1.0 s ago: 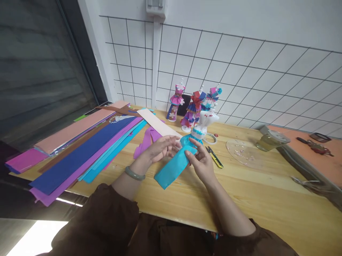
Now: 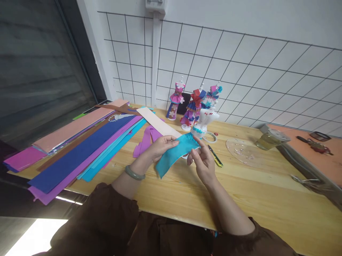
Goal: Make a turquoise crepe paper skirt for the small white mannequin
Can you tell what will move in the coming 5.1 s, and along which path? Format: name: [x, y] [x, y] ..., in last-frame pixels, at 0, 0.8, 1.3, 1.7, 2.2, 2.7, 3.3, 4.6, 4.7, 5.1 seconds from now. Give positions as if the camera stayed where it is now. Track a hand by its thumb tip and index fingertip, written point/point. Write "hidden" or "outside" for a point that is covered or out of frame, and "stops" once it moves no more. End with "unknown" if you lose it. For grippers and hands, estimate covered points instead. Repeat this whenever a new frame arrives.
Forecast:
turquoise crepe paper piece with white taped edge: [176, 153] [172, 172] [176, 171] [178, 174] [181, 155] [187, 154] [183, 152] [182, 147] [179, 144] [190, 141]
left hand: [181, 143]/[181, 143] [185, 154]/[186, 160] [186, 164]/[191, 163] [187, 165]/[193, 167] [183, 145]/[188, 143] [182, 145]/[183, 144] [178, 140]/[178, 136] [171, 133]/[171, 129] [170, 131]/[169, 127] [172, 132]/[173, 133]
right hand: [192, 151]/[193, 137] [189, 154]/[189, 158] [192, 152]/[190, 157] [194, 150]/[198, 161] [195, 149]/[193, 156] [190, 148]/[190, 150] [191, 148]/[191, 143] [208, 143]/[192, 148] unknown

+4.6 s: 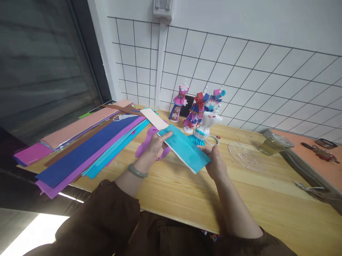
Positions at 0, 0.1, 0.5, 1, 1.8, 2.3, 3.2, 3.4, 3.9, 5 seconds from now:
turquoise crepe paper piece with white taped edge: [184, 149] [182, 145] [192, 143] [194, 143] [205, 144] [201, 146] [194, 158] [192, 139] [177, 114] [187, 114]
yellow and black thread snips: [222, 164] [222, 164] [222, 164] [222, 164] [222, 164] [222, 164] [222, 164] [222, 164] [214, 159] [182, 170]
left hand: [174, 134]/[174, 130] [173, 132]/[172, 128] [175, 134]/[176, 134] [175, 132]/[179, 136] [192, 134]/[189, 138] [200, 135]/[202, 129] [195, 163]/[189, 161] [187, 146]/[187, 145] [185, 114]/[185, 111] [190, 125]/[192, 119]

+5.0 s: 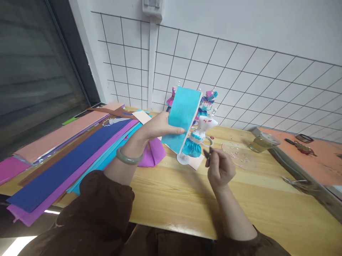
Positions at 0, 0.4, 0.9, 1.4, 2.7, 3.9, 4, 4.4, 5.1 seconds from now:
turquoise crepe paper piece with white taped edge: [182, 119] [182, 121] [185, 135] [186, 153] [223, 149] [216, 149] [215, 149] [213, 147] [211, 145]
yellow and black thread snips: [180, 175] [166, 182] [171, 182] stops
left hand: [186, 131]/[187, 124] [186, 132]/[186, 128] [186, 143]/[188, 144] [191, 157]/[188, 157] [195, 148]/[193, 146] [193, 137]/[194, 125] [194, 138]/[195, 125] stops

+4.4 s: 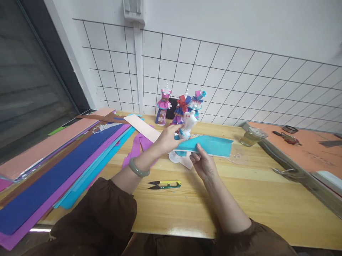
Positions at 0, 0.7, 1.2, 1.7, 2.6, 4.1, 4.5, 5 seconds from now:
turquoise crepe paper piece with white taped edge: [204, 146] [202, 144] [203, 144] [203, 144] [195, 141] [201, 141] [215, 139] [214, 134]
small white mannequin with turquoise skirt: [185, 134] [185, 133] [184, 133] [183, 133] [177, 135] [180, 137] [180, 138] [180, 142]
left hand: [186, 140]/[186, 125] [185, 139]/[187, 126] [182, 138]/[187, 126] [185, 138]/[187, 129] [181, 134]/[182, 124] [183, 140]/[185, 129] [184, 141]/[185, 130] [184, 144]/[190, 132]
right hand: [197, 144]/[197, 145] [198, 143]/[199, 148] [199, 143]/[201, 147] [198, 143]/[201, 146] [215, 139]/[213, 142] [215, 139]/[220, 148] [227, 139]/[230, 148] [223, 145]/[222, 146]

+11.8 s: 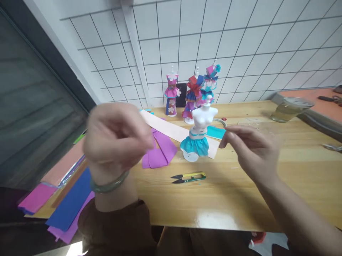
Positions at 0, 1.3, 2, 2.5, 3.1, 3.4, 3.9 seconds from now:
left hand: [156, 126]/[155, 126] [205, 134]/[201, 125] [203, 137]/[203, 128] [205, 135]/[201, 130] [211, 139]/[205, 127] [204, 143]/[207, 126] [199, 139]/[205, 130]
right hand: [226, 134]/[223, 127] [190, 174]/[190, 175] [205, 141]/[202, 133] [206, 139]/[198, 137] [208, 138]/[199, 139] [207, 138]/[200, 140] [205, 140]/[198, 142]

